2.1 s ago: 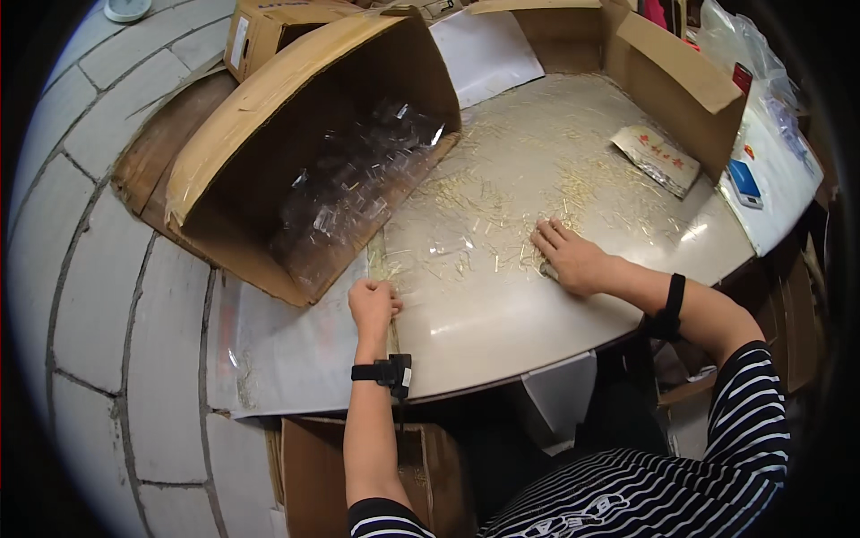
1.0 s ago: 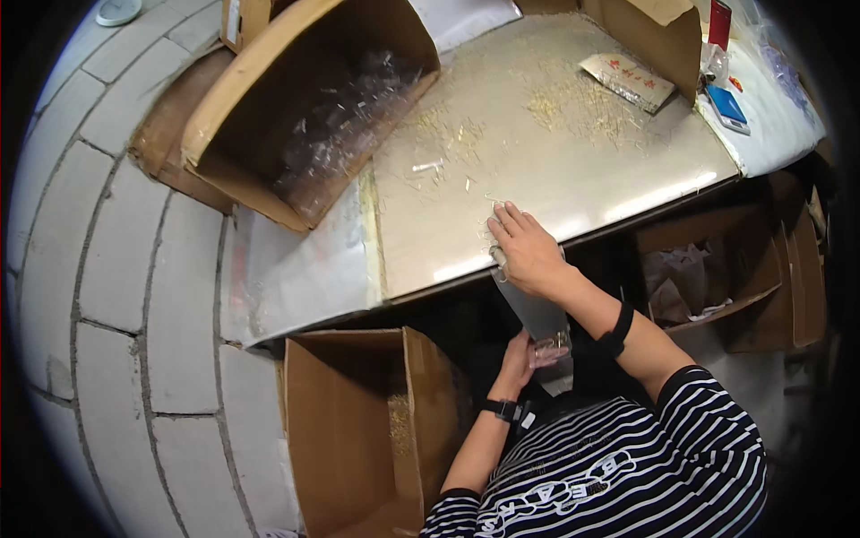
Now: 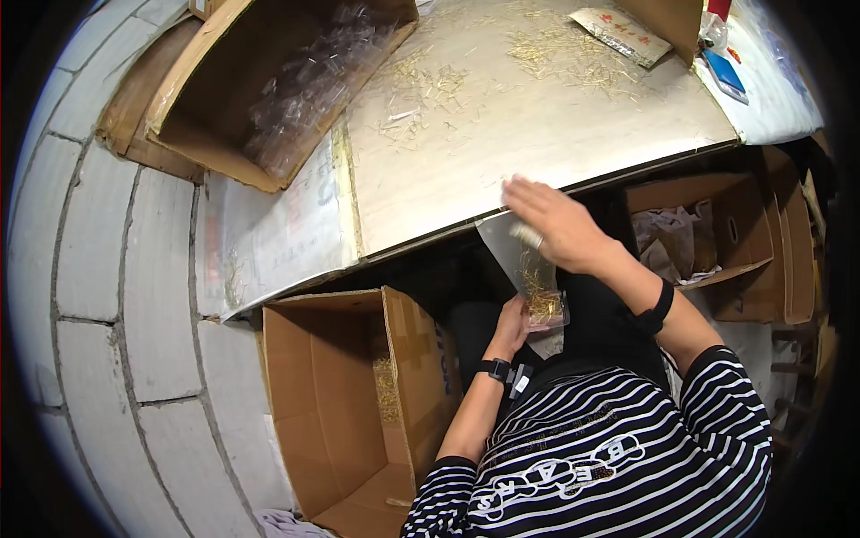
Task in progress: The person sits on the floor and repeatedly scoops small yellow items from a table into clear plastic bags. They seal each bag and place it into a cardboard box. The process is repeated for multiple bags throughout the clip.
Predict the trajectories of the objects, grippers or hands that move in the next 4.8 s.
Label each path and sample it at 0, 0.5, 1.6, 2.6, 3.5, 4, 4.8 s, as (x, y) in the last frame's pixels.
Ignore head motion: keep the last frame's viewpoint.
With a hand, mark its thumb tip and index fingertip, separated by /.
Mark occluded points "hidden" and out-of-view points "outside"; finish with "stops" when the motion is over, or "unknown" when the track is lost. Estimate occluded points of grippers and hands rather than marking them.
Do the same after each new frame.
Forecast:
clear plastic box: (546, 312) (545, 310) (517, 306) (527, 323) (529, 309) (531, 301) (518, 300)
bunch of gold paper clips: (542, 299) (544, 303) (510, 309) (525, 324) (528, 310) (531, 301) (506, 307)
left hand: (522, 293)/(541, 290) (523, 289)/(537, 285) (488, 287)/(513, 277) (506, 295)/(524, 287) (470, 292)/(520, 276) (495, 310)/(517, 279) (510, 308)/(509, 283)
right hand: (519, 227)/(512, 187) (525, 242)/(510, 210) (528, 336)/(513, 295) (540, 318)/(520, 293) (497, 329)/(479, 277) (539, 256)/(530, 217) (538, 334)/(513, 301)

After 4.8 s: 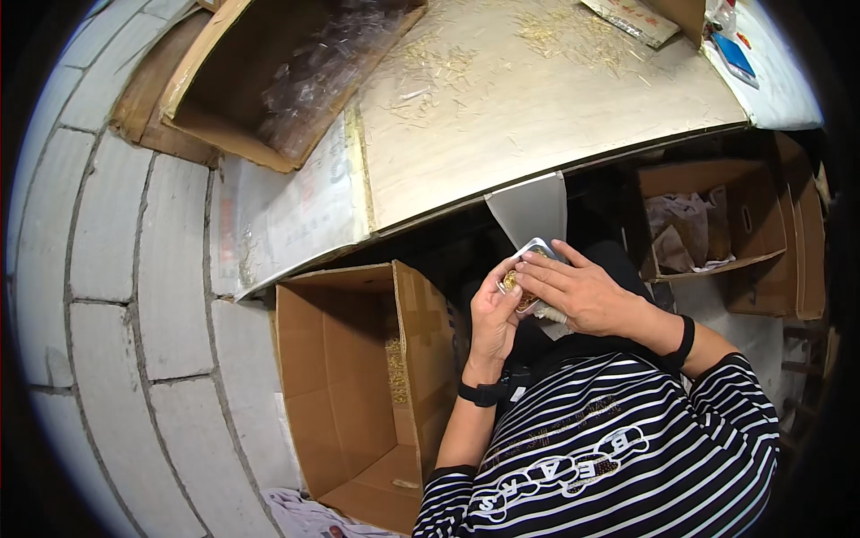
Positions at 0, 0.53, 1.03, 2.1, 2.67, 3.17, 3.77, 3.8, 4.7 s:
clear plastic box: (527, 276) (490, 279) (423, 311) (456, 372) (458, 372) hidden hidden hidden hidden
clear plastic box: (415, 100) (415, 100) (415, 100) (415, 100) (415, 100) (415, 100) (450, 135) (453, 131) (486, 232)
bunch of gold paper clips: (515, 282) (489, 281) (423, 313) (456, 372) (458, 372) hidden hidden hidden hidden
bunch of gold paper clips: (439, 63) (439, 63) (439, 63) (439, 63) (439, 63) (429, 52) (496, 111) (500, 110) (511, 114)
left hand: (519, 284)/(518, 258) (443, 277)/(474, 260) (409, 336)/(404, 296) (444, 379)/(443, 374) (431, 383)/(436, 382) (358, 171)/(360, 174) (432, 105)/(412, 97) (443, 105)/(418, 90) (447, 216)/(481, 203)
right hand: (547, 310)/(521, 276) (550, 280)/(530, 240) (553, 282)/(527, 255) (544, 281)/(505, 263) (514, 264)/(485, 247) (443, 56)/(439, 46) (502, 125)/(491, 94) (507, 129)/(495, 98) (496, 204)/(490, 181)

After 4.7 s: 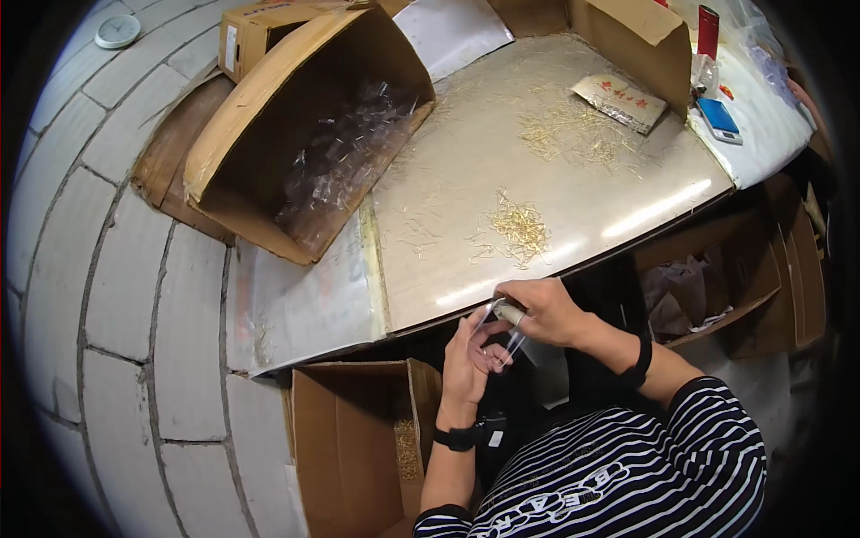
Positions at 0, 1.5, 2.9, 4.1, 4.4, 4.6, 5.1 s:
clear plastic box: (494, 336) (558, 373) (553, 369) (548, 384) (554, 389) (544, 386) (536, 384)
bunch of gold paper clips: (517, 227) (556, 372) (550, 368) (547, 384) (553, 390) (543, 387) (532, 385)
left hand: (460, 321)/(489, 307) (528, 352)/(550, 349) (530, 347)/(546, 344) (519, 362)/(545, 361) (528, 368)/(552, 367) (515, 366)/(542, 361) (511, 369)/(527, 357)
right hand: (504, 310)/(498, 290) (574, 364)/(554, 344) (560, 356)/(543, 341) (564, 363)/(553, 346) (551, 364)/(545, 358) (553, 372)/(545, 364) (551, 398)/(535, 367)

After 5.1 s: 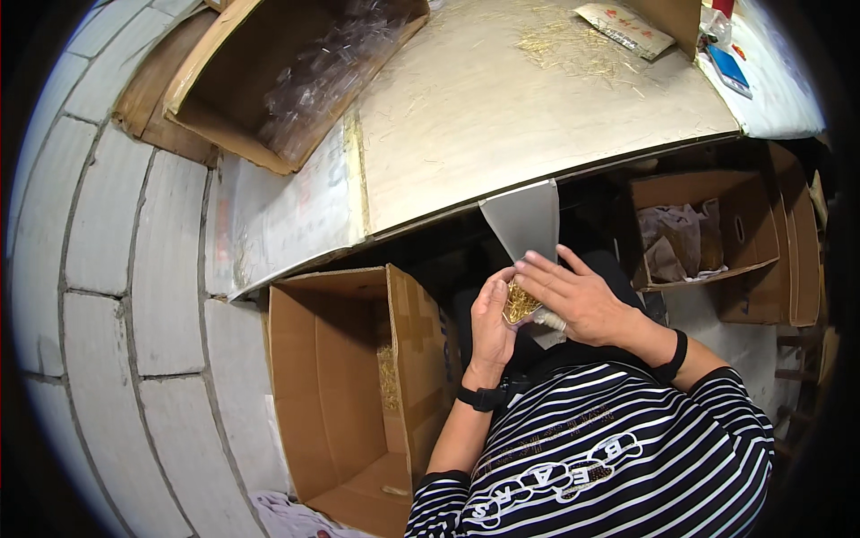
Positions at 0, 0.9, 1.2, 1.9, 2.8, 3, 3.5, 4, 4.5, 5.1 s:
clear plastic box: (524, 301) (531, 305) (529, 299) (338, 309) (436, 379) (439, 382) hidden hidden hidden hidden
bunch of gold paper clips: (520, 301) (528, 305) (528, 300) (337, 310) (436, 379) (439, 382) hidden hidden hidden hidden
bunch of gold paper clips: hidden hidden hidden hidden hidden hidden hidden hidden (478, 81) (501, 99)
left hand: (497, 281)/(515, 270) (495, 284)/(524, 279) (494, 281)/(521, 277) (297, 302)/(318, 300) (424, 389)/(422, 385) (421, 392)/(424, 387) (331, 376)/(334, 369) (284, 296)/(287, 291) (403, 149)/(396, 134) (427, 122)/(427, 91)
right hand: (541, 317)/(524, 278) (536, 282)/(549, 289) (543, 275)/(550, 285) (557, 240)/(554, 247) (572, 278)/(556, 266) (544, 285)/(536, 270) (509, 7)/outside (436, 27)/(446, 14) (479, 119)/(462, 95) (472, 13)/(467, 10)

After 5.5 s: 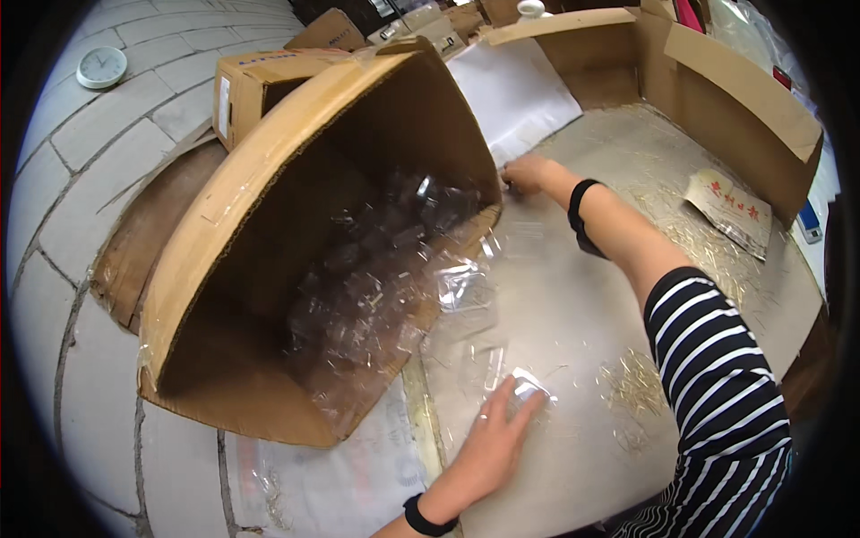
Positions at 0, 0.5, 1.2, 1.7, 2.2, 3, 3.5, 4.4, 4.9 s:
clear plastic box: (524, 391) hidden hidden outside (632, 526) (629, 528) (609, 535) (613, 532) (632, 525)
bunch of gold paper clips: (634, 386) (634, 386) (611, 396) (644, 377) (603, 461) (623, 528) (604, 526) (607, 524) (629, 517)
left hand: (523, 434)/(542, 393) (558, 410)/(548, 376) (550, 412)/(528, 384) outside (603, 509)/(621, 498) (603, 514)/(622, 504) (591, 521)/(598, 515) (597, 516)/(602, 510) (611, 506)/(626, 496)
right hand: (518, 191)/(514, 188) (628, 324)/(622, 317) (583, 404)/(577, 354) (688, 339)/(686, 298) (609, 462)/(600, 435) outside (748, 303)/(753, 269) (711, 372)/(724, 325) (644, 519)/(636, 501)

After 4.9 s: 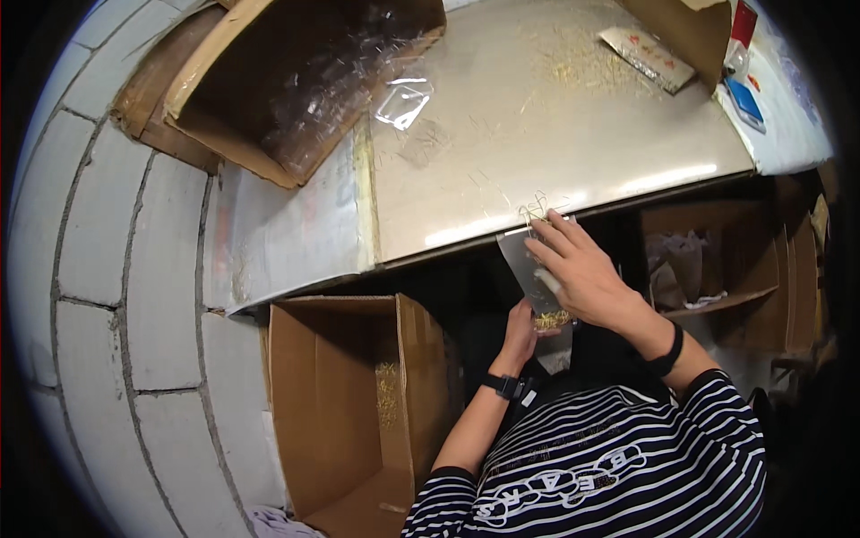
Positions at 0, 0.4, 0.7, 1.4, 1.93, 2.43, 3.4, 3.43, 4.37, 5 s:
clear plastic box: (551, 320) (550, 323) (540, 339) (528, 340) (528, 340) (520, 331) (517, 328) (519, 327) (535, 337) (532, 335)
bunch of gold paper clips: (551, 320) (550, 323) (535, 341) (525, 339) (526, 340) (520, 331) (516, 329) (518, 328) (534, 336) (531, 334)
left hand: (531, 294)/(548, 292) (525, 299)/(548, 299) (517, 315)/(535, 318) (501, 313)/(526, 309) (497, 316)/(522, 313) (497, 317)/(507, 308) (482, 320)/(506, 309) (482, 320)/(506, 309) (496, 319)/(523, 310) (495, 317)/(522, 309)
right hand: (549, 272)/(536, 240) (593, 320)/(573, 303) (561, 346)/(537, 332) (551, 344)/(538, 322) (532, 318)/(533, 312) (536, 319)/(530, 303) (555, 306)/(547, 288) (551, 308)/(544, 295) (544, 303)/(544, 298) (547, 309)/(536, 295)

